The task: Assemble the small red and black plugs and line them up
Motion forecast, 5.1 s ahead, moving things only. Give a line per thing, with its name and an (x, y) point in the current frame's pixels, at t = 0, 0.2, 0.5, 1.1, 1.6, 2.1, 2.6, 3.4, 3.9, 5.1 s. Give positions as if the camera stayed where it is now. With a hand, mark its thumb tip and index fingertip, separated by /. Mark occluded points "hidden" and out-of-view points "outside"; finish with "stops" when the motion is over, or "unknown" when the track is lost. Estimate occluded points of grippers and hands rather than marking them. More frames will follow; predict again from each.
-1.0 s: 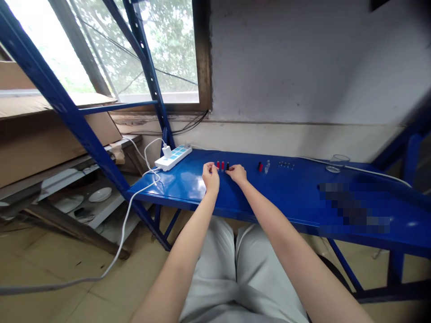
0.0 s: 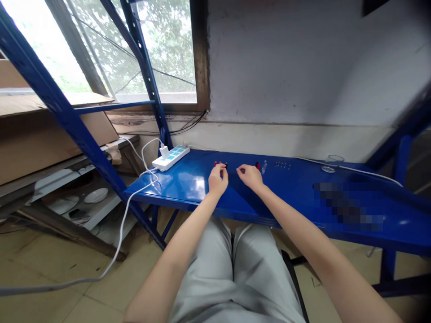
small red plug: (259, 167) (259, 167) (259, 167) hidden hidden (248, 172) (248, 172) (253, 173) (249, 174) (231, 166)
left hand: (225, 171)/(227, 168) (250, 178)/(254, 173) (256, 172)/(258, 160) (258, 172)/(262, 167) (255, 168)/(258, 168) (248, 173)/(248, 172) (244, 171)/(243, 171) (249, 177)/(253, 170) (247, 174)/(247, 172) (227, 164)/(232, 167)
right hand: (238, 169)/(238, 171) (265, 162)/(263, 164) (266, 174)/(267, 172) (263, 173)/(264, 172) (263, 172)/(264, 172) (263, 173)/(263, 174) (254, 176)/(255, 178) (255, 176)/(256, 178) (250, 176)/(250, 177) (253, 170)/(255, 172)

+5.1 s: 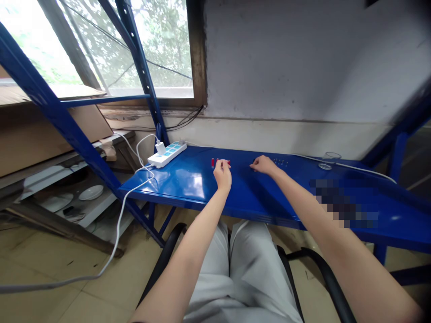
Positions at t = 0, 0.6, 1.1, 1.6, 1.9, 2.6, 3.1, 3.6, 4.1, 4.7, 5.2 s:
small black plug: hidden (251, 160) (249, 169) (248, 167) (247, 167) (248, 168) (248, 168) (248, 169) (243, 161) (237, 164) (239, 164)
small thin screwdriver: hidden hidden hidden (239, 166) (239, 166) (239, 167) (239, 171) (239, 171) (223, 167) stops
left hand: (224, 161)/(228, 164) (237, 166)/(241, 167) (246, 172)/(250, 167) (237, 167)/(239, 165) (237, 168)/(239, 165) (240, 168)/(241, 165) (245, 171)/(245, 169) (245, 172)/(245, 169) (223, 160)/(224, 162) (219, 163)/(220, 164) (220, 163)/(221, 165)
right hand: (250, 167)/(252, 169) (248, 164)/(250, 164) (250, 171)/(249, 172) (250, 171)/(249, 171) (250, 171)/(248, 171) (253, 170)/(251, 170) (251, 172)/(249, 165) (248, 173)/(248, 164) (241, 165)/(242, 164) (236, 169)/(237, 168) (237, 170)/(240, 169)

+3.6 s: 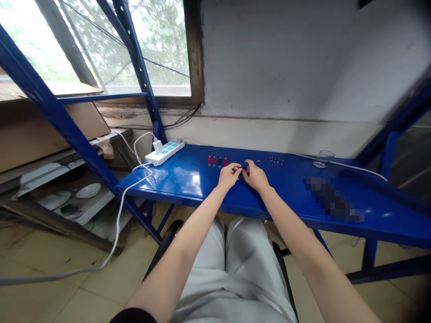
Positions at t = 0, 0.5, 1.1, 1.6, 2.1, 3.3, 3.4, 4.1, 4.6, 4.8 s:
small black plug: (244, 167) (240, 159) (234, 162) (236, 163) (236, 163) (236, 163) (236, 163) (234, 166) (240, 167) (242, 168)
small thin screwdriver: (236, 169) (219, 165) (219, 166) (220, 167) (221, 167) (221, 167) (221, 168) (222, 166) (232, 167) (235, 170)
left hand: (241, 170)/(241, 167) (219, 158)/(220, 160) (216, 161)/(217, 162) (217, 161)/(218, 163) (218, 160)/(221, 164) (217, 160)/(221, 164) (217, 160)/(221, 164) (225, 160)/(227, 166) (240, 166)/(236, 158) (242, 170)/(242, 166)
right hand: (245, 170)/(245, 162) (238, 164)/(239, 162) (233, 167)/(234, 166) (234, 169)/(237, 167) (245, 171)/(245, 170) (235, 168)/(238, 168) (235, 168)/(237, 168) (236, 169)/(236, 169) (242, 169)/(243, 169) (244, 170)/(244, 169)

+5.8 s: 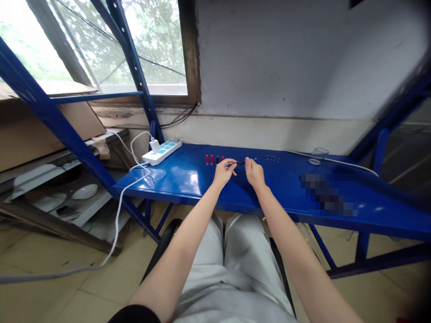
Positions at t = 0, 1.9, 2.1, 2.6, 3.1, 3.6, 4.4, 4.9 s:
left hand: (236, 164)/(235, 162) (230, 159)/(232, 172) (232, 162)/(233, 166) (232, 161)/(233, 169) (228, 159)/(230, 170) (226, 157)/(228, 169) (235, 160)/(232, 168) (235, 162)/(232, 170)
right hand: (247, 159)/(245, 168) (242, 158)/(242, 170) (242, 159)/(243, 168) (242, 157)/(244, 168) (240, 159)/(242, 168) (240, 161)/(240, 167) (236, 164)/(236, 165) (233, 170)/(234, 173)

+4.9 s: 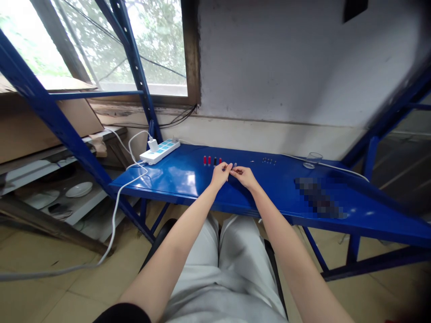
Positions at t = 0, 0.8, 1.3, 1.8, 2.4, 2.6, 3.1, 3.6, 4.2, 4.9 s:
small red plug: (220, 160) (220, 160) (220, 160) (220, 160) (220, 160) (220, 160) (220, 162) (222, 163) (231, 164) (229, 163)
small black plug: (232, 168) (250, 161) stops
left hand: (232, 164)/(229, 172) (229, 167)/(230, 171) (230, 167)/(231, 171) (224, 165)/(226, 167) (210, 163)/(212, 164) stops
right hand: (230, 172)/(231, 174) (248, 164)/(250, 165) (247, 163)/(249, 164) (249, 165)/(251, 165) (243, 164)/(242, 165) (229, 167)/(229, 166) (220, 167)/(221, 166) (222, 164)/(222, 165) (241, 163)/(236, 163) (244, 161)/(241, 170)

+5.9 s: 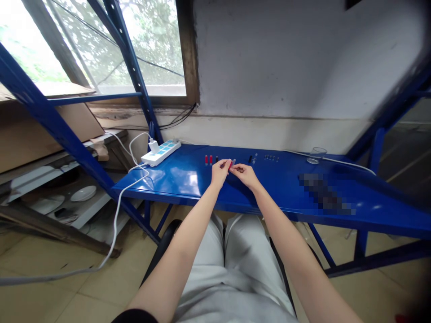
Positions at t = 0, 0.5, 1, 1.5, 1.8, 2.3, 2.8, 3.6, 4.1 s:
small red plug: (232, 165) (233, 166) (252, 161) stops
left hand: (231, 160)/(232, 163) (229, 162)/(230, 163) (230, 165)/(232, 166) (230, 166)/(233, 166) (230, 166)/(234, 166) (230, 166)/(232, 166) (206, 163)/(205, 160) (224, 167)/(224, 151) (222, 169)/(223, 157)
right hand: (231, 169)/(231, 170) (232, 170)/(234, 172) (251, 165)/(252, 166) (250, 164)/(252, 165) (250, 165)/(252, 166) (254, 166)/(256, 167) (252, 164)/(255, 166) (250, 162)/(250, 165) (245, 163)/(244, 168)

